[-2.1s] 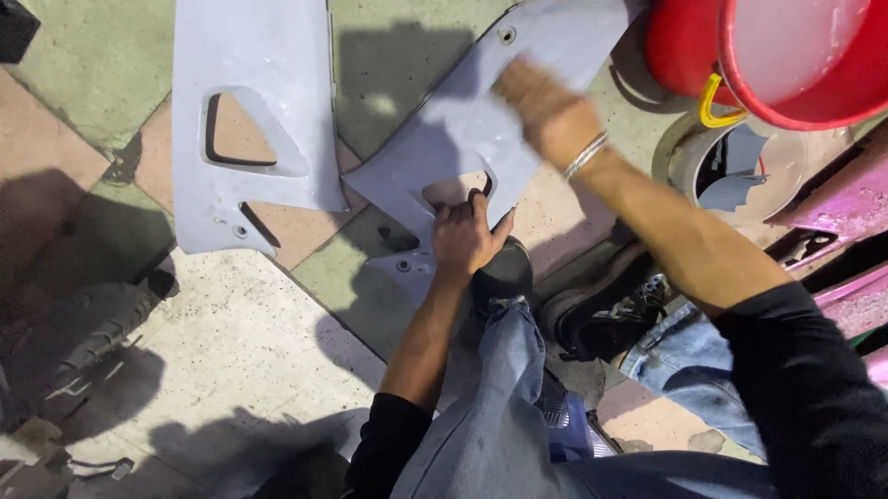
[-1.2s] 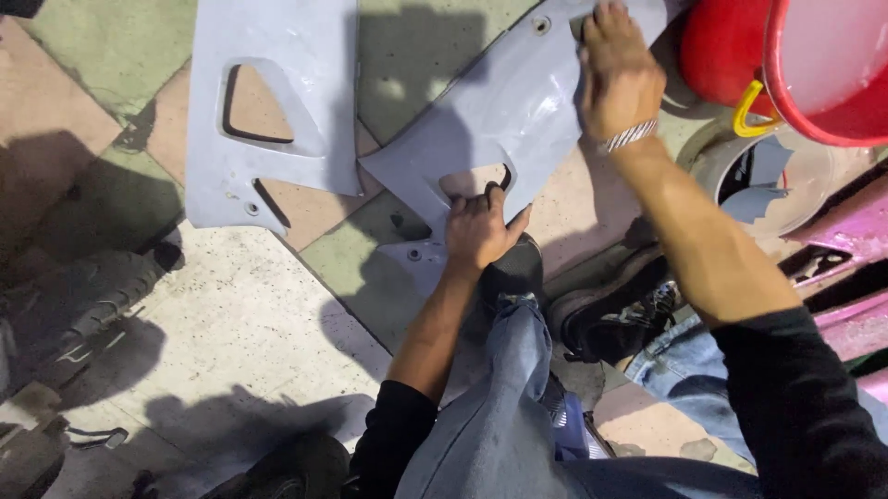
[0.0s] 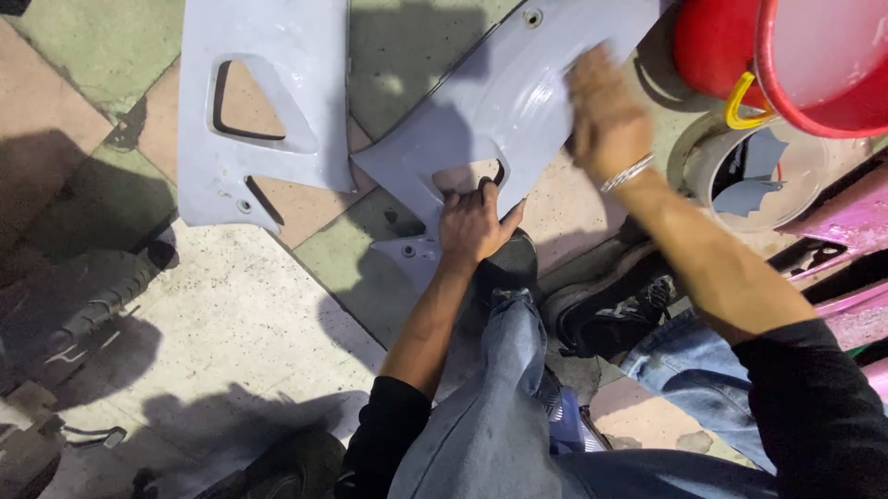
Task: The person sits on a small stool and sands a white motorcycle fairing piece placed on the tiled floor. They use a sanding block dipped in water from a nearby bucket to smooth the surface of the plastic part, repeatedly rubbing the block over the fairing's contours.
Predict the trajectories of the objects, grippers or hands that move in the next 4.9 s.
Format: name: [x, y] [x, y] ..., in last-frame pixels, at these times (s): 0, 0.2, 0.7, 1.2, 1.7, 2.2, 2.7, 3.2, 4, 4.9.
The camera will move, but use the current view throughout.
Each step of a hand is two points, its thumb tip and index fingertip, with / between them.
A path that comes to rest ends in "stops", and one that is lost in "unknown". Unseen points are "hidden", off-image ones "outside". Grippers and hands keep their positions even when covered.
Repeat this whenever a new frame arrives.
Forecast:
small dark sandpaper piece: [586, 61] [530, 137] [602, 29] [592, 41] [514, 110] [523, 89] [556, 36] [547, 26] [567, 33] [586, 62]
right hand: [591, 92]/[583, 53] [558, 167]/[518, 145] [614, 47]/[592, 32] [575, 68]/[578, 48] [520, 122]/[504, 124] [575, 125]/[508, 97] [593, 76]/[548, 33] [562, 47]/[555, 7] [561, 36]/[558, 31] [590, 100]/[587, 47]

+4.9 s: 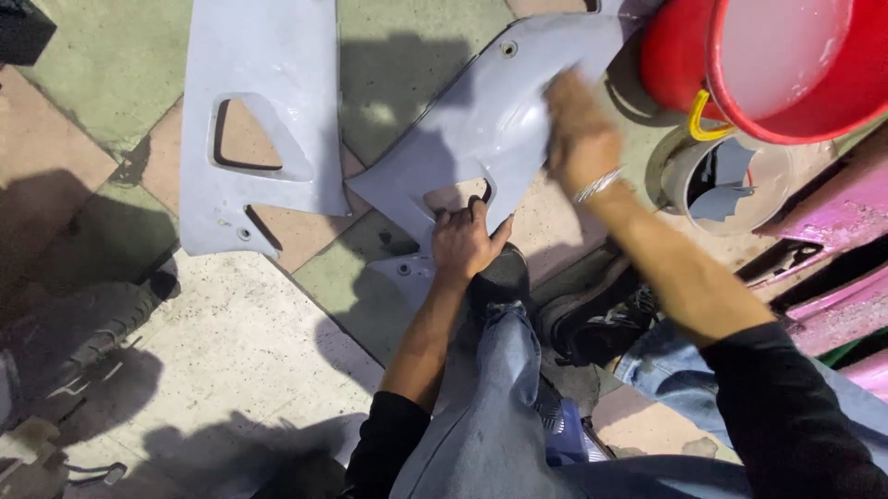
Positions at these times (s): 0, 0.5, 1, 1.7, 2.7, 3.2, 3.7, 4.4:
small dark sandpaper piece: [561, 86] [531, 156] [527, 178] [562, 137] [763, 35] [660, 73] [552, 113] [556, 80]
right hand: [567, 120]/[560, 73] [551, 161]/[542, 130] [525, 199]/[523, 178] [551, 138]/[548, 160] [758, 43]/[753, 46] [871, 12]/[875, 11] [554, 122]/[539, 119] [563, 98]/[554, 76]

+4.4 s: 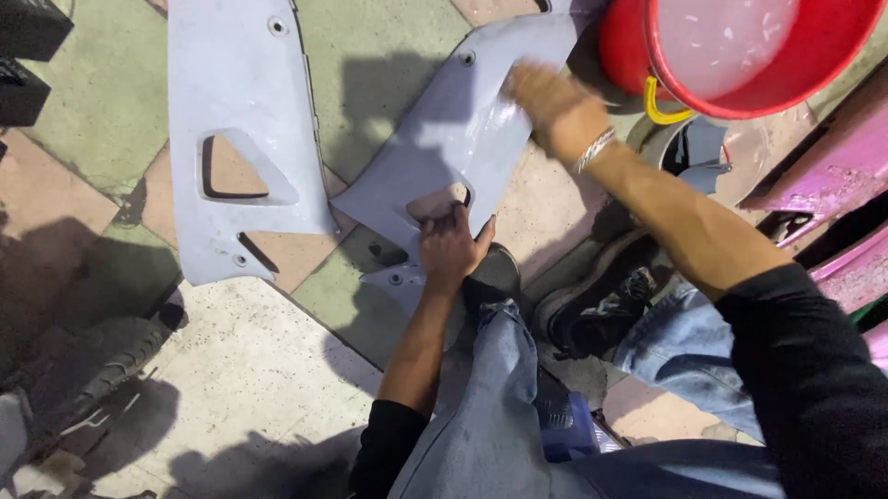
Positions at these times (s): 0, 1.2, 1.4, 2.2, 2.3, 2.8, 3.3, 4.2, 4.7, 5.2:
small dark sandpaper piece: [518, 82] [500, 189] [551, 78] [494, 163] [524, 100] [541, 66] [548, 70] [526, 133] [536, 102] [552, 61]
right hand: [527, 98]/[515, 78] [513, 205]/[491, 198] [557, 99]/[547, 78] [504, 169]/[498, 151] [525, 121]/[524, 111] [545, 93]/[540, 69] [550, 92]/[541, 68] [547, 169]/[510, 149] [524, 136]/[517, 110] [541, 94]/[539, 63]

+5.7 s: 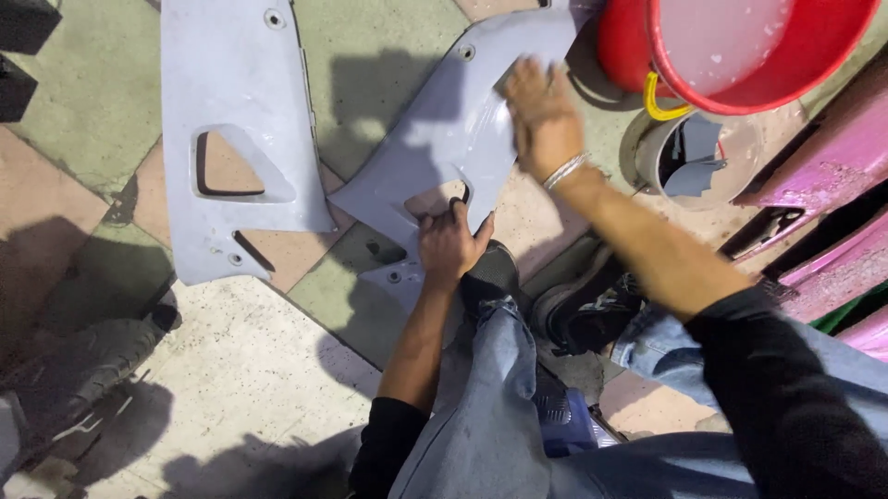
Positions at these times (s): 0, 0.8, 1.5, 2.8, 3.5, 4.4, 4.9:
small dark sandpaper piece: [511, 82] [530, 81] [492, 176] [535, 79] [486, 160] [478, 171] [481, 150]
right hand: [519, 115]/[499, 89] [537, 132]/[520, 84] [502, 192]/[488, 167] [536, 107]/[520, 97] [503, 166]/[489, 148] [486, 184]/[473, 170] [495, 168]/[483, 140]

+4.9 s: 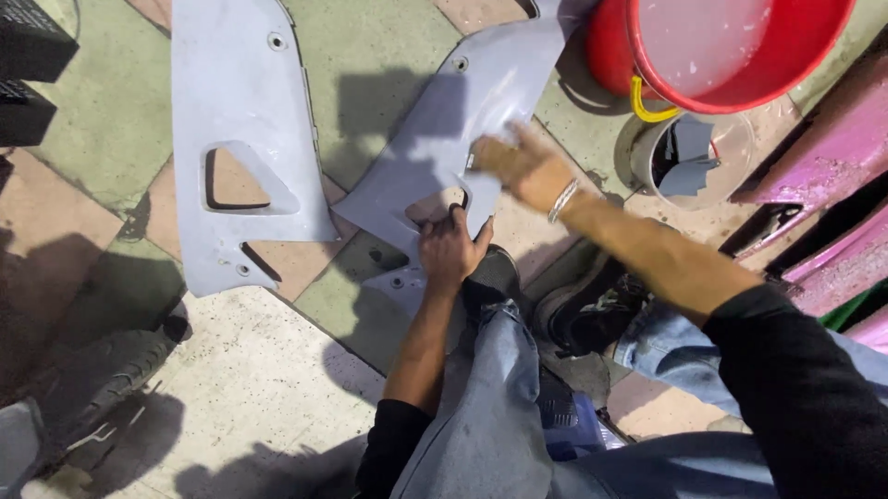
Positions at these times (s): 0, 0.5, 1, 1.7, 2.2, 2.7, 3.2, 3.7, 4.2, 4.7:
white motorcycle fairing panel: [450, 141] [453, 134] [453, 140] [451, 139] [431, 164] [429, 182] [404, 206] [402, 211] [404, 229] [574, 124]
small dark sandpaper piece: [479, 157] [518, 104] [536, 97] [579, 90] hidden hidden hidden hidden hidden hidden
left hand: [493, 222]/[456, 207] [495, 220]/[456, 207] [490, 216]/[457, 209] [489, 222]/[453, 208] [490, 217]/[455, 211] [494, 214]/[461, 208] [496, 216]/[461, 210] [487, 220]/[465, 209] [501, 187]/[471, 198] [762, 139]/[685, 91]
right hand: [493, 173]/[481, 146] [512, 134]/[499, 113] [536, 122]/[522, 107] [597, 123]/[588, 133] unknown

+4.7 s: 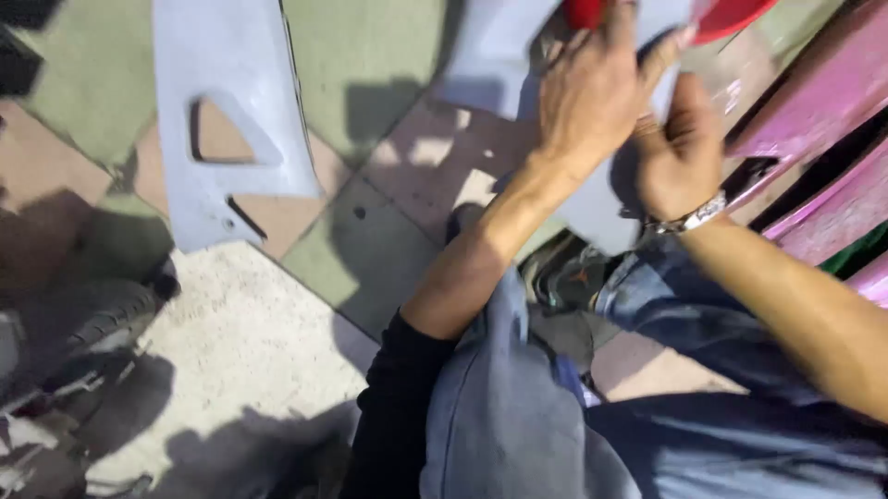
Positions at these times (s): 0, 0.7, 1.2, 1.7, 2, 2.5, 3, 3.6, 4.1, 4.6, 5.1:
white motorcycle fairing panel: [520, 55] outside [632, 75] [449, 152] [427, 85] [440, 67] [452, 81] [440, 78] [455, 81] stops
small dark sandpaper piece: hidden outside outside outside [463, 78] [457, 54] [474, 69] [473, 47] outside outside outside
red bucket with yellow handle: [715, 17] outside [463, 105] [519, 115] stops
left hand: [683, 49]/[620, 17] outside [426, 143]/[409, 149] [357, 210]/[343, 160] [519, 177]/[500, 120] [495, 101]/[484, 41] [512, 97]/[511, 58] [509, 74]/[509, 27] [489, 40]/outside [476, 12]/outside outside
right hand: [638, 102]/[651, 111] [873, 124]/[883, 168] [789, 137]/[807, 185] [555, 219]/[547, 231] [527, 204]/[524, 209] [524, 198]/[519, 206] [524, 203]/[519, 215] [524, 197]/[522, 210] stops

